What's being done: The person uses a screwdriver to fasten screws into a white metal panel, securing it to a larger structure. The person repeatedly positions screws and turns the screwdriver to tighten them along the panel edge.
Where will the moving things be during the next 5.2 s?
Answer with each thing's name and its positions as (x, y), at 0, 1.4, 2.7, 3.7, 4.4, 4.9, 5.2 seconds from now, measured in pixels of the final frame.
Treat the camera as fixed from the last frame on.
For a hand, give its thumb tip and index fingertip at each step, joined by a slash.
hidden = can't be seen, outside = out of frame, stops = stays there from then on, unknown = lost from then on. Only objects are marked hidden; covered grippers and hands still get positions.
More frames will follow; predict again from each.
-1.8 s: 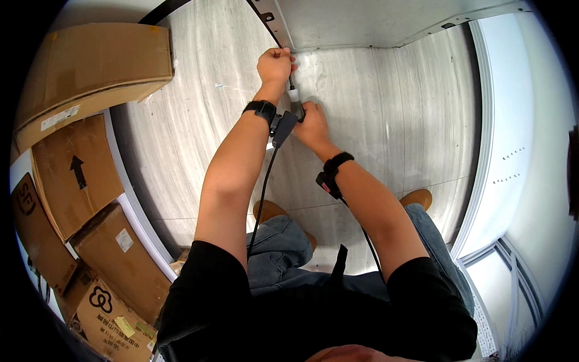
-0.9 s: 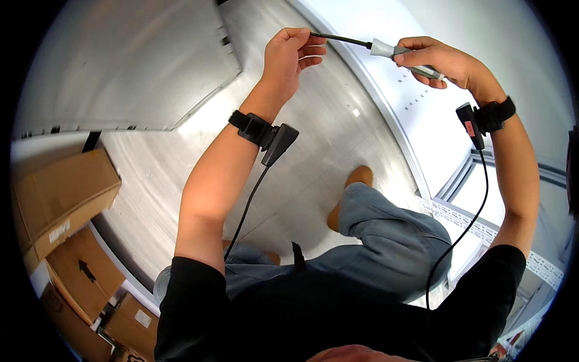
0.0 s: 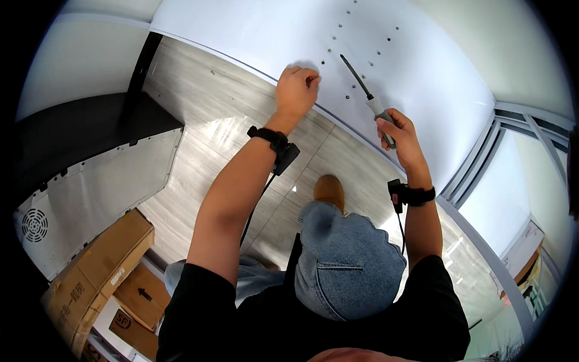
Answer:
gray-handled screwdriver: (375, 105) (187, 186) (195, 186) stops
left hand: (316, 78)/(315, 76) (178, 174)/(183, 167) (178, 172)/(179, 167) (180, 167)/(180, 168) stops
right hand: (379, 119)/(379, 123) (190, 191)/(203, 190) (201, 192)/(205, 195) (204, 198)/(210, 186) (205, 205)/(207, 191) (205, 207)/(205, 195) (206, 207)/(208, 189)

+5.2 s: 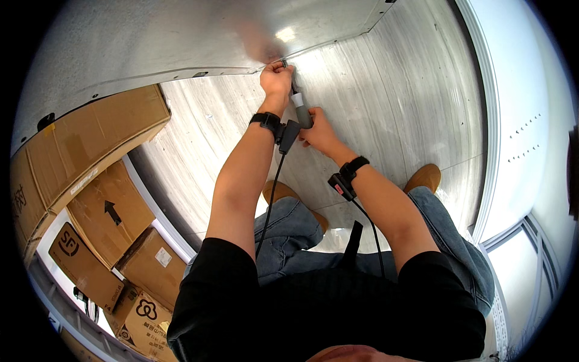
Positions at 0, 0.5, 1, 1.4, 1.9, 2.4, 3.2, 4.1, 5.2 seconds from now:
right hand: (297, 132)/(306, 113) (298, 130)/(300, 118) (298, 129)/(306, 114) (305, 130)/(312, 109) (304, 125)/(311, 108) (298, 118)/(299, 113) (298, 117)/(300, 113) stops

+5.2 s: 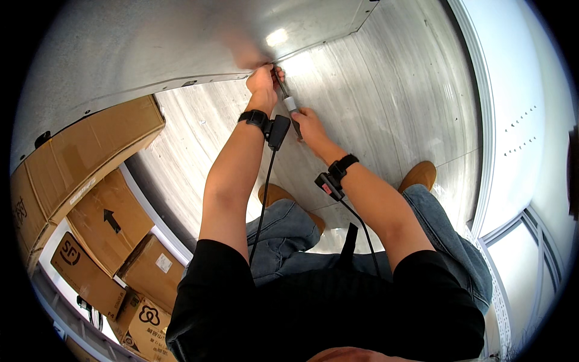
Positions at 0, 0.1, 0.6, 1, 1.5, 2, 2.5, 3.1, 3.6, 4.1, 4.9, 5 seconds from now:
right hand: (290, 115)/(299, 114) (288, 120)/(296, 116) (289, 120)/(297, 115) (293, 120)/(300, 114) (289, 121)/(298, 115) (290, 121)/(302, 113) (289, 123)/(300, 113) (292, 119)/(303, 114) (291, 119)/(297, 117) (291, 121)/(296, 120) (283, 126)/(297, 115) (284, 129)/(299, 114)

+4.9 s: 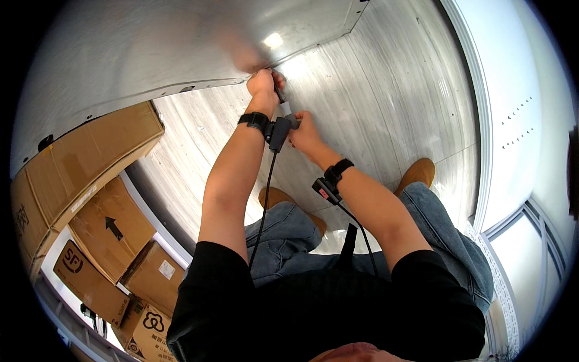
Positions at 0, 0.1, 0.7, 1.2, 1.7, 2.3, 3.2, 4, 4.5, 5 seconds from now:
gray-handled screwdriver: (285, 108) (285, 109) (298, 109) (484, 92) (515, 167) (497, 168) (461, 87) (347, 90) stops
small metal screw: (273, 73) (274, 74) (278, 76) (416, 40) hidden hidden hidden hidden hidden hidden
left hand: (269, 70)/(272, 71) (269, 70)/(272, 71) (278, 72)/(281, 73) (411, 35)/(422, 43) (501, 111)/(499, 111) (485, 124)/(486, 120) (344, 61)/(340, 62) (315, 53)/(322, 52) (317, 56)/(321, 53) (321, 56)/(322, 52)
right hand: (281, 129)/(294, 118) (282, 132)/(296, 117) (301, 133)/(308, 120) (500, 118)/(492, 110) (515, 186)/(511, 179) (495, 185)/(493, 177) (478, 102)/(477, 97) (356, 101)/(351, 101) stops

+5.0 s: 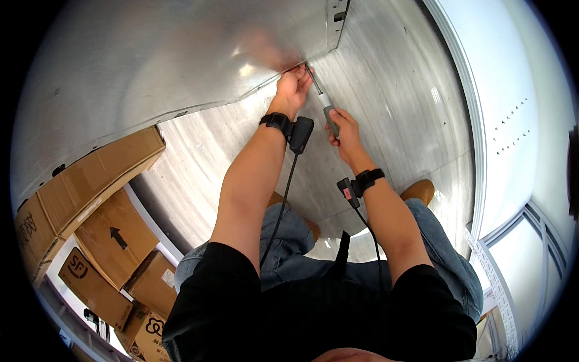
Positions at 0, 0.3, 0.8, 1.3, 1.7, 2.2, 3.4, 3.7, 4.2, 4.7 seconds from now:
left hand: (301, 69)/(302, 65) (304, 70)/(303, 65) (303, 74)/(302, 66) (302, 72)/(302, 64) (302, 71)/(302, 65) (301, 71)/(301, 65) (307, 70)/(309, 71) stops
right hand: (333, 111)/(328, 111) (334, 111)/(328, 110) (335, 112)/(330, 111) (335, 111)/(330, 111) (335, 111)/(329, 111) (336, 111)/(328, 113) (324, 117)/(326, 114) (322, 117)/(325, 112) (323, 120)/(331, 112) (333, 117)/(330, 114)

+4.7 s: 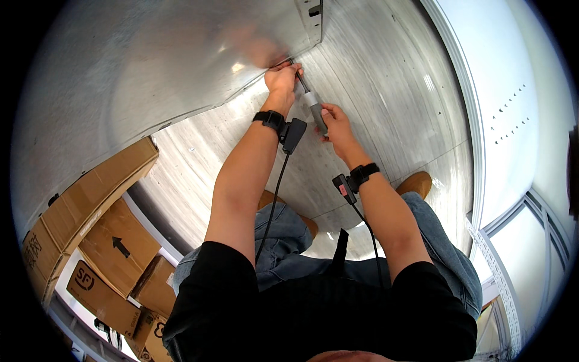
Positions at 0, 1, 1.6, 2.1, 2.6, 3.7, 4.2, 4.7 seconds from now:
right hand: (322, 111)/(319, 108) (315, 118)/(325, 104) (317, 116)/(325, 104) (317, 117)/(323, 105) (316, 120)/(327, 101) (311, 117)/(316, 108) (314, 114)/(317, 110) (312, 112)/(317, 109)

